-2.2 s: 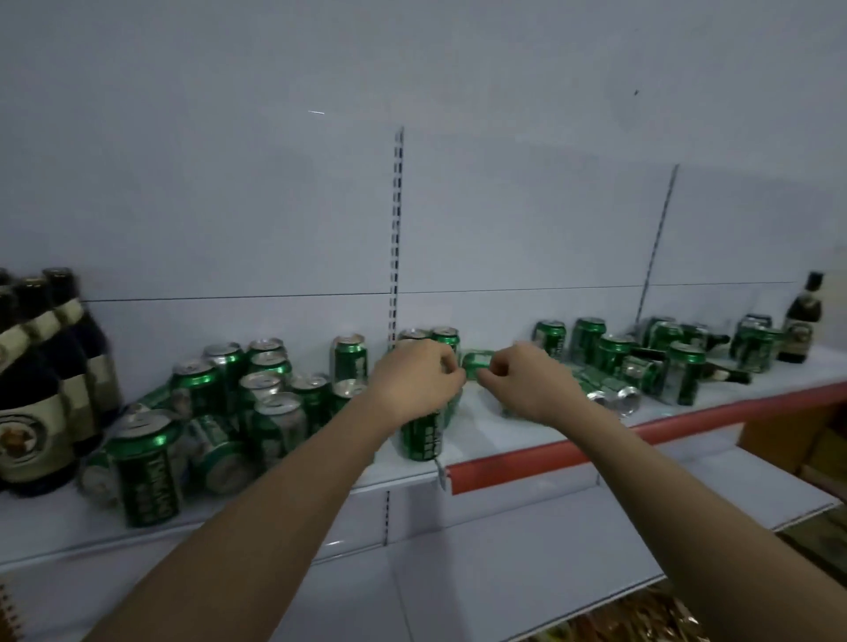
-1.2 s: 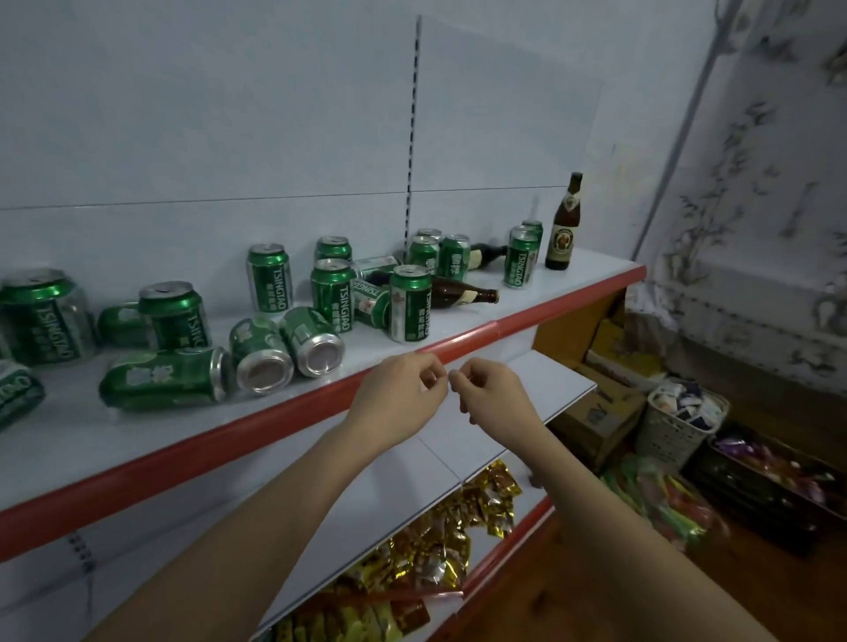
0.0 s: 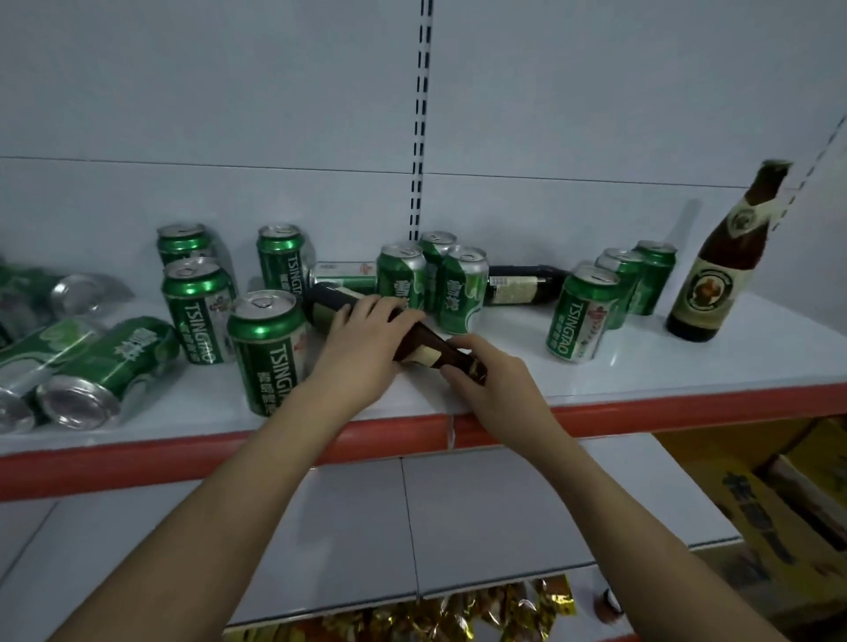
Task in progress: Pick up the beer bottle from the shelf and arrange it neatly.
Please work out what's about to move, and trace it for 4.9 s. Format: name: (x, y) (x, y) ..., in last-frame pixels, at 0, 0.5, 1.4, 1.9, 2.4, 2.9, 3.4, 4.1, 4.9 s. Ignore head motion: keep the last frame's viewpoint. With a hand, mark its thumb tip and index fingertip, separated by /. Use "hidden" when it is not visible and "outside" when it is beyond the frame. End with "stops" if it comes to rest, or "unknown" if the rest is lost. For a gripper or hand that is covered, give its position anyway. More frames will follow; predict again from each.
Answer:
brown beer bottle with cream label: (384, 331) (420, 319) (428, 284) (444, 267) (163, 8) outside outside outside outside
left hand: (398, 354)/(422, 304) (436, 350)/(440, 281) (460, 328)/(411, 259) (473, 345)/(428, 289) (283, 187)/(205, 100) outside outside outside outside
right hand: (446, 365)/(446, 343) (467, 309)/(468, 317) (448, 199)/(427, 210) (445, 176)/(436, 210) outside outside outside outside outside

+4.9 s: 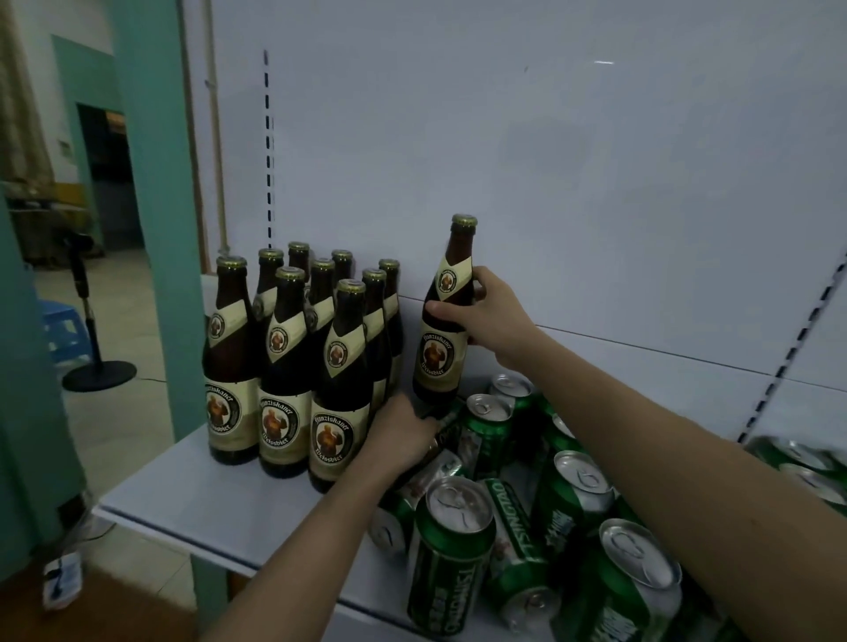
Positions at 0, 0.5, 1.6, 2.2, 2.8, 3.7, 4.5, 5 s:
brown beer bottle with cream label: (446, 324) (429, 328) (429, 357) (424, 354) (427, 343) stops
left hand: (427, 423)/(418, 429) (455, 403)/(409, 362) (453, 412)/(441, 425) (461, 409)/(439, 419) (542, 346)/(540, 350) unknown
right hand: (427, 304)/(449, 283) (413, 316)/(431, 298) (415, 349)/(440, 321) (408, 353)/(439, 338) (579, 323)/(585, 352) unknown

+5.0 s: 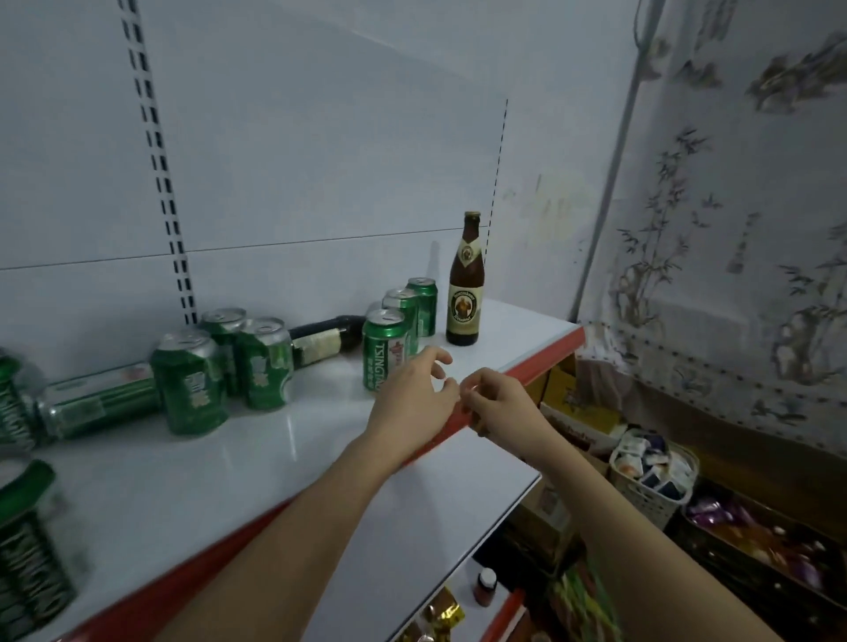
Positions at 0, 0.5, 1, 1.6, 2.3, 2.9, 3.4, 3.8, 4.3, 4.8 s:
brown beer bottle with cream label: (466, 283) (466, 283) (470, 280) (493, 270) (417, 296) outside hidden hidden hidden hidden
left hand: (453, 375)/(453, 355) (484, 282)/(462, 256) (489, 256)/(462, 248) (513, 248)/(494, 239) (455, 302)/(380, 268) outside unknown
right hand: (463, 390)/(458, 396) (493, 323)/(498, 315) (460, 321)/(462, 303) (478, 317)/(477, 287) (449, 302)/(391, 302) unknown

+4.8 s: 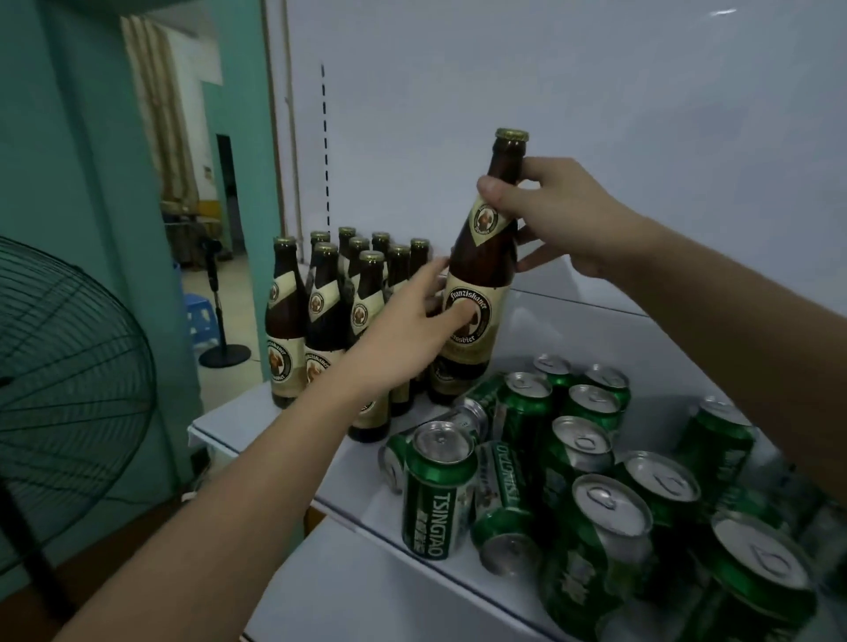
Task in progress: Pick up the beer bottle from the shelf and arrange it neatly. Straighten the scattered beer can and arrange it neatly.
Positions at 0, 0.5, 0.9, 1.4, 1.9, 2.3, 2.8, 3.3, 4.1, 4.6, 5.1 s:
brown beer bottle with cream label: (482, 262) (453, 316) (444, 341) (445, 345) (450, 329) stops
left hand: (470, 304)/(465, 260) (443, 349)/(425, 321) (435, 359)/(439, 341) (433, 413)/(440, 436) (447, 416)/(461, 410) (461, 352)/(477, 361) outside/(832, 469) unknown
right hand: (479, 180)/(480, 194) (440, 252)/(449, 261) (426, 285)/(441, 293) (432, 319)/(449, 314) (481, 346)/(476, 348) (510, 324)/(516, 364) outside unknown

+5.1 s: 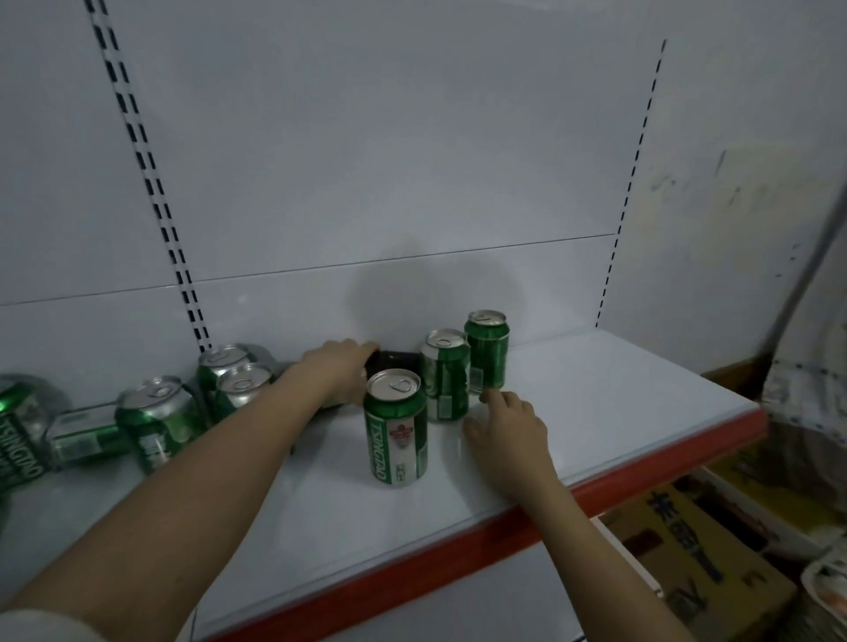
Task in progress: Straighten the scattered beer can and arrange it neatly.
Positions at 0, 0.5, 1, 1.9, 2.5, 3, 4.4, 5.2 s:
brown beer bottle with cream label: (360, 377) (352, 386) (361, 312) (183, 288) hidden hidden hidden hidden
left hand: (371, 392)/(375, 356) (374, 395)/(371, 361) (388, 326)/(379, 270) (78, 147)/(220, 201) unknown
right hand: (469, 413)/(480, 394) (467, 421)/(478, 417) (468, 418)/(477, 406) (267, 329)/(190, 354) unknown

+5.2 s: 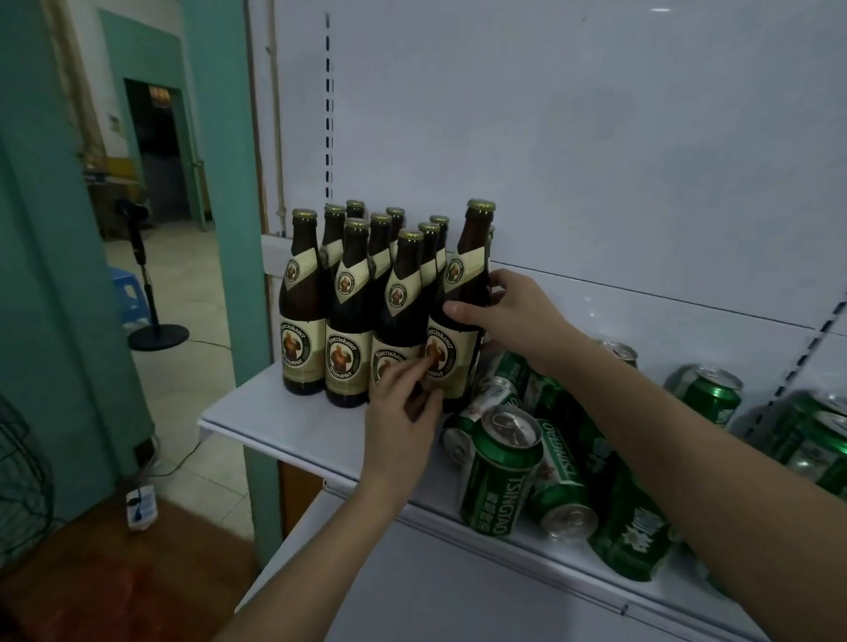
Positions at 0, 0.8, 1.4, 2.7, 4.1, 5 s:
brown beer bottle with cream label: (459, 307) (455, 336) stops
green Tsingtao beer can: (500, 470) (500, 470) (500, 470) (388, 408) (385, 402) (385, 402)
green Tsingtao beer can: (476, 414) (476, 414) (476, 414) (476, 414) (548, 347) outside
green Tsingtao beer can: (556, 483) (556, 483) (556, 483) (556, 483) (666, 402) outside
left hand: (433, 391)/(433, 353) (441, 417)/(429, 380) (471, 424)/(463, 394) (415, 432)/(371, 370) (568, 342)/(543, 280) outside
right hand: (443, 304)/(462, 289) (440, 336)/(450, 317) (504, 325)/(510, 310) (442, 480)/(440, 427) (692, 363)/(708, 345) outside

